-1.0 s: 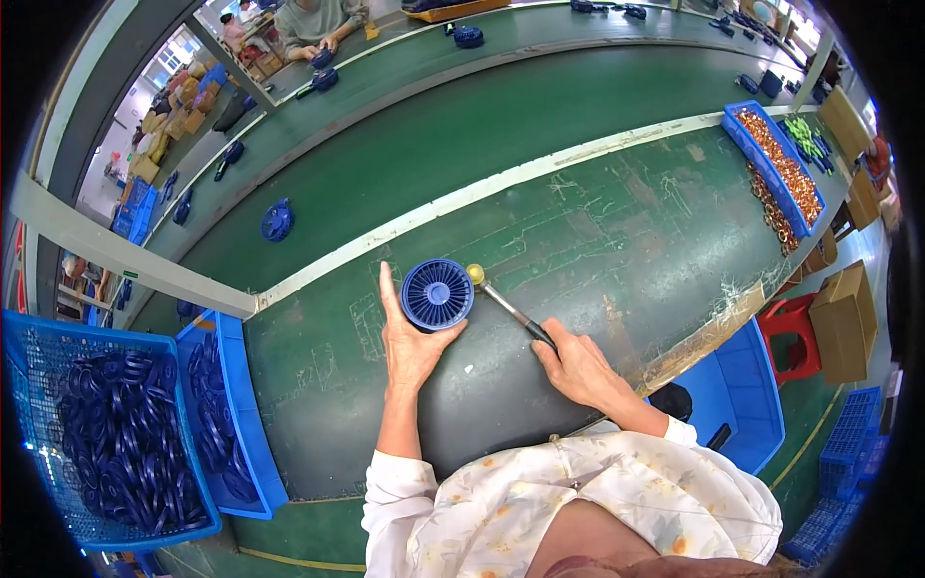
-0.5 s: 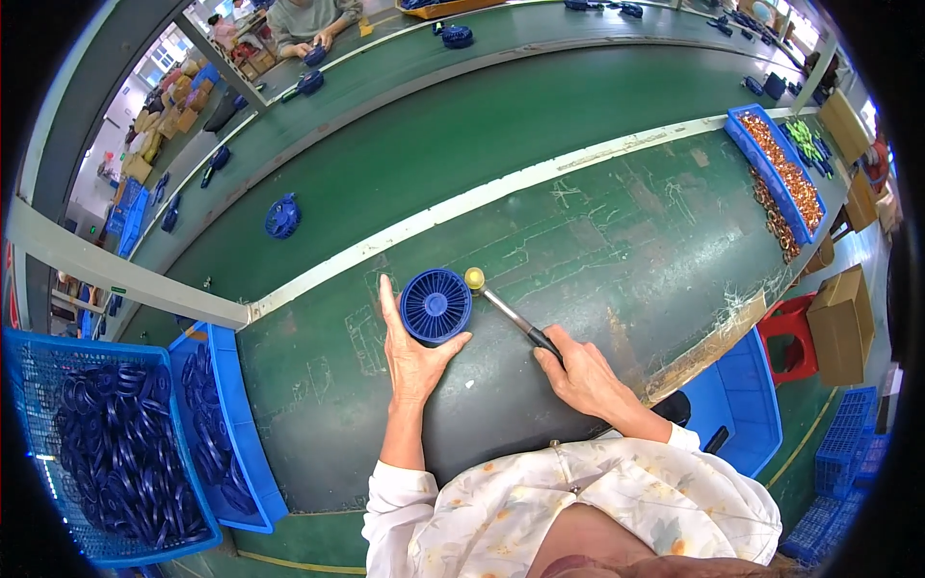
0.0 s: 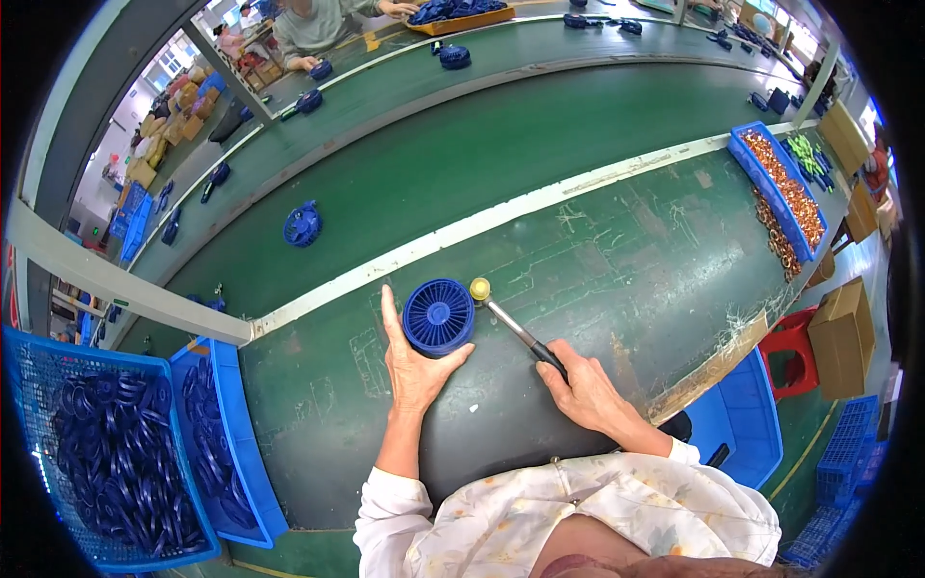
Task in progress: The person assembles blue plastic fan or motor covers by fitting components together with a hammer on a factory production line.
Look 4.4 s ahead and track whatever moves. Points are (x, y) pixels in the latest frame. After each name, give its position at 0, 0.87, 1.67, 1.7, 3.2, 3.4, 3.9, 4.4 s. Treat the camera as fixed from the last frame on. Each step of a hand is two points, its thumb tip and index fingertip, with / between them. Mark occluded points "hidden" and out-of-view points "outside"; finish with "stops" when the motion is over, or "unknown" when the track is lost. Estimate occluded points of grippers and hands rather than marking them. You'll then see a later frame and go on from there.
stack of blue fan covers: (438, 318) (440, 156) (530, 169) stops
yellow-headed hammer: (517, 328) (555, 283) (518, 315) (518, 322) (585, 288) (594, 288) (583, 305) (583, 305)
shallow blue tray of fan covers: (227, 441) (227, 441) (227, 441) (227, 441) (227, 441) (227, 441) (227, 441) (216, 468)
left hand: (471, 346)/(379, 285) (458, 203)/(386, 155) (404, 452)/(365, 435) (406, 453)/(371, 437) (289, 538)/(272, 543) (242, 545)/(242, 559) (215, 518)/(221, 521) (213, 523)/(221, 524)
right hand: (541, 367)/(551, 359) (566, 327)/(574, 318) (541, 330)/(551, 319) (540, 333)/(549, 323) (614, 307)/(623, 291) (597, 297)/(601, 267) (264, 442)/(276, 428) (236, 436)/(250, 431)

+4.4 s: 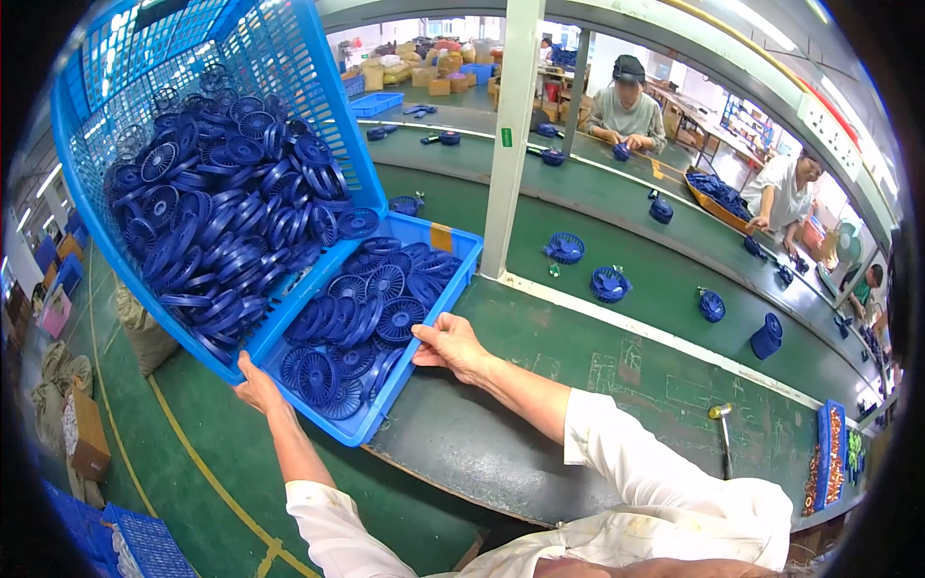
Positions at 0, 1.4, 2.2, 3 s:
large blue mesh basket of fan covers: (220, 188) (209, 183) (204, 181) (202, 200)
shallow blue tray of fan covers: (373, 325) (375, 323) (387, 335) (377, 345)
left hand: (241, 351)/(241, 359) (239, 359)/(236, 365) (243, 363)/(244, 369) (245, 377)/(244, 380)
right hand: (411, 324)/(426, 334) (407, 343)/(420, 348) (420, 359)/(431, 364) (366, 208)/(389, 192)

